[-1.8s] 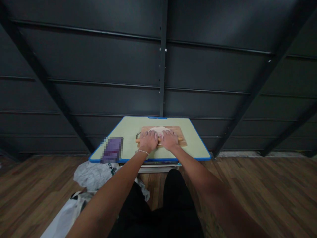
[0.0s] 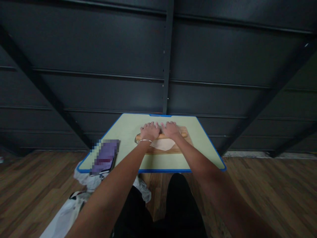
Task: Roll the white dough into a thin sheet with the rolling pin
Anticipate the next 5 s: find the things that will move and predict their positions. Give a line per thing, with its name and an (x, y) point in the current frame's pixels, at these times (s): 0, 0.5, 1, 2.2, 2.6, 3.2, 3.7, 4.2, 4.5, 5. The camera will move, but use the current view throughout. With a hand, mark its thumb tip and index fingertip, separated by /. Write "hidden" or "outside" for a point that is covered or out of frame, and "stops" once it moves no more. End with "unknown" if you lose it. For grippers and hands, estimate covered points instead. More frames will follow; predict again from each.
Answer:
left hand: (157, 125)/(155, 127) (159, 130)/(157, 131) (159, 131)/(157, 131) (159, 128)/(157, 129) (157, 126)/(156, 127) (160, 127)/(158, 128) (161, 123)/(157, 125) (160, 119)/(156, 125) (160, 123)/(157, 126) (162, 126)/(157, 130)
right hand: (161, 124)/(166, 127) (163, 130)/(167, 131) (161, 132)/(166, 130) (161, 127)/(165, 128) (161, 123)/(161, 125) (160, 127)/(163, 128) (161, 124)/(164, 125) (162, 121)/(166, 125) (163, 125)/(166, 125) (162, 127)/(165, 127)

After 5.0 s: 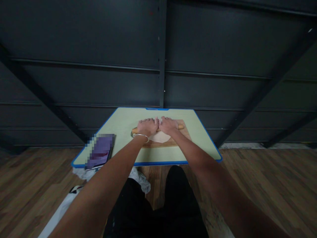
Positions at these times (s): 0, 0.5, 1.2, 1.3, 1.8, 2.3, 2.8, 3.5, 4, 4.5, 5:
left hand: (158, 120)/(154, 124) (157, 115)/(153, 121) (156, 110)/(154, 119) (155, 108)/(153, 117) (157, 110)/(153, 116) (156, 118)/(153, 119) (155, 121)/(153, 123) (158, 130)/(156, 131) (158, 132)/(156, 129) (157, 128)/(155, 127) (156, 123)/(154, 122)
right hand: (158, 120)/(162, 121) (158, 117)/(161, 120) (157, 111)/(162, 118) (158, 109)/(162, 116) (159, 110)/(162, 117) (160, 116)/(164, 119) (160, 120)/(163, 119) (161, 128)/(164, 126) (162, 131)/(163, 125) (160, 127)/(162, 124) (159, 123)/(162, 123)

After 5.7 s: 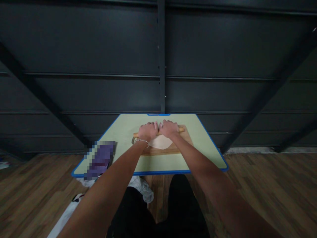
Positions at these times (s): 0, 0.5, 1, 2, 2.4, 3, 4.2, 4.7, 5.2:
left hand: (157, 124)/(154, 127) (157, 117)/(152, 122) (155, 113)/(152, 121) (159, 115)/(153, 122) (159, 114)/(153, 121) (159, 116)/(156, 122) (143, 134)/(139, 130) (136, 133)/(133, 128) (153, 137)/(150, 134)
right hand: (160, 124)/(164, 125) (161, 119)/(163, 123) (162, 117)/(164, 120) (159, 117)/(161, 119) unknown

